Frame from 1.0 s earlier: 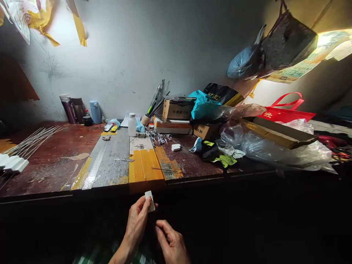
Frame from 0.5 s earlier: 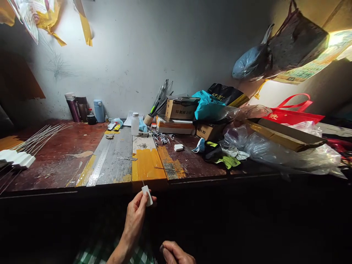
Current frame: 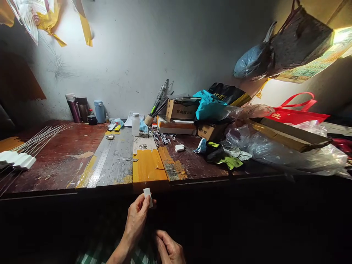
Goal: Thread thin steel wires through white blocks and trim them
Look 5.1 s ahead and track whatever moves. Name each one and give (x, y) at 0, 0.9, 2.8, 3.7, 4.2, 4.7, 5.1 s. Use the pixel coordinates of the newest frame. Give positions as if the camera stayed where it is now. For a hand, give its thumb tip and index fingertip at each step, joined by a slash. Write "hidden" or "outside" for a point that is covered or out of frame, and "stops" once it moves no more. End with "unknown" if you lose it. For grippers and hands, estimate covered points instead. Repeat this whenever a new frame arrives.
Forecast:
white rectangular block: (148, 197) (147, 197) hidden (168, 210) (159, 197) (156, 199) (159, 202)
long thin steel wire: (152, 216) (150, 211) hidden (169, 241) (167, 227) (165, 230) (167, 233)
short thin dark rod: (167, 169) (167, 169) (167, 169) (167, 161) (165, 153) (168, 169) (166, 178)
left hand: (151, 197)/(154, 196) (148, 193)/(152, 196) outside/(203, 262) (170, 214)/(170, 218) (161, 198)/(162, 201) (159, 199)/(159, 201) (161, 202)/(161, 205)

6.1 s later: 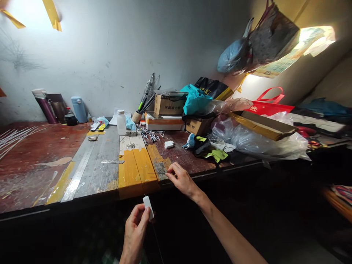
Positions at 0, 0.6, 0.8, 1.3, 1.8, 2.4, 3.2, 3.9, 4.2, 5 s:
white rectangular block: (149, 207) (151, 195) (152, 195) (153, 194) (149, 193) (149, 196) (152, 200) (152, 197) stops
long thin steel wire: (157, 239) (160, 231) (160, 229) (160, 228) (155, 218) (154, 218) (156, 218) (158, 230) (161, 228) (154, 211)
short thin dark rod: (159, 173) (164, 172) (163, 168) (167, 165) stops
left hand: (151, 207)/(152, 209) (154, 194)/(154, 198) (154, 195)/(154, 199) (154, 193)/(154, 199) (151, 191)/(151, 199) (151, 194)/(151, 204) (155, 198)/(154, 207) (154, 194)/(153, 202) (157, 194)/(156, 202) (154, 194)/(153, 204)
right hand: (167, 172)/(167, 175) (175, 183)/(171, 180) (171, 172)/(168, 170) (167, 188)/(164, 187) (160, 224)/(157, 234) (155, 223)/(152, 232) (159, 228)/(157, 240) unknown

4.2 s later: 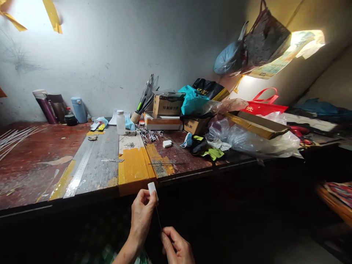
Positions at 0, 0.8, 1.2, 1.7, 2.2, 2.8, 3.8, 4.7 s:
white rectangular block: (152, 191) (150, 192) (152, 196) (151, 190) (160, 193) (144, 212) (111, 219) (59, 211)
long thin steel wire: (159, 221) (153, 206) (154, 207) (159, 217) (177, 182) (154, 202) (134, 198) (69, 185)
left hand: (155, 190)/(155, 198) (152, 191)/(152, 200) (154, 194)/(153, 203) (152, 189)/(153, 194) (162, 192)/(161, 205) (141, 220)/(146, 215) (109, 228)/(114, 220) (61, 207)/(61, 225)
right hand: (161, 230)/(159, 240) (154, 212)/(152, 216) (156, 214)/(153, 219) (163, 230)/(161, 239) (200, 181)/(188, 167) (167, 187)/(163, 188) (145, 185)/(146, 190) (78, 176)/(73, 174)

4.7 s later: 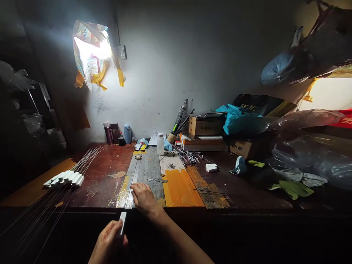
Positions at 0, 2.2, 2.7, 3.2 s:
white rectangular block: (122, 222) outside outside (160, 238)
long thin steel wire: (128, 199) outside (221, 254) (185, 203)
right hand: (133, 193)/(129, 190) (246, 262)/(233, 255) outside/(224, 258) (222, 196)/(214, 195)

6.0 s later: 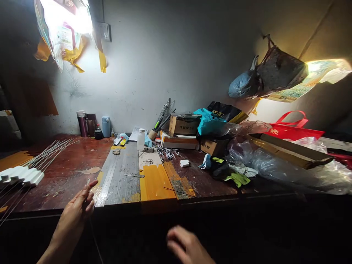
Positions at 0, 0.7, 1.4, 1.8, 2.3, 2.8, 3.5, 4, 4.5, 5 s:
white rectangular block: hidden hidden hidden hidden hidden hidden outside (145, 231) (86, 212) (77, 254)
long thin steel wire: (92, 227) (98, 197) (110, 234) (110, 238) (112, 239) (124, 239) (160, 231) (144, 207) (96, 193) (100, 219)
flat dark metal blade: (135, 175) (135, 175) (135, 175) (135, 175) (135, 175) (135, 175) (135, 175) (135, 175) (134, 174) (143, 181)
left hand: (92, 186)/(97, 181) (102, 196)/(106, 192) (117, 216)/(121, 218) (120, 218)/(123, 221) (121, 218)/(124, 220) (130, 218)/(133, 218) outside/(157, 232) (151, 236)/(154, 223) (89, 215)/(93, 211) (79, 254)/(86, 243)
right hand: (170, 242)/(167, 244) (138, 158)/(139, 157) (122, 197)/(121, 204) (124, 200)/(122, 206) (125, 201)/(124, 206) (130, 198)/(131, 203) (155, 174)/(156, 176) (145, 166)/(143, 167) (135, 172)/(135, 170) (146, 187)/(144, 185)

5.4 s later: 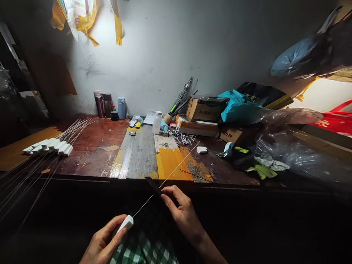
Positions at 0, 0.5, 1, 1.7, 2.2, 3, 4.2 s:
white rectangular block: (125, 224) (131, 226) (132, 230) (132, 232) (133, 232) (133, 234) hidden
long thin steel wire: (159, 187) (163, 189) (164, 194) (166, 196) (166, 195) (171, 196) hidden
flat dark metal blade: (155, 188) (145, 202) (148, 200) (151, 202) (145, 208) (139, 216) (149, 157)
left hand: (127, 225)/(131, 217) (133, 225)/(137, 218) (132, 230)/(137, 220) (124, 240)/(125, 242) (125, 241)/(128, 242) (127, 242)/(128, 244) unknown
right hand: (163, 195)/(161, 194) (155, 211)/(152, 214) (155, 209)/(151, 207) (159, 214)/(156, 217) (154, 223)/(150, 223) (149, 229)/(143, 231) (147, 167)/(145, 170)

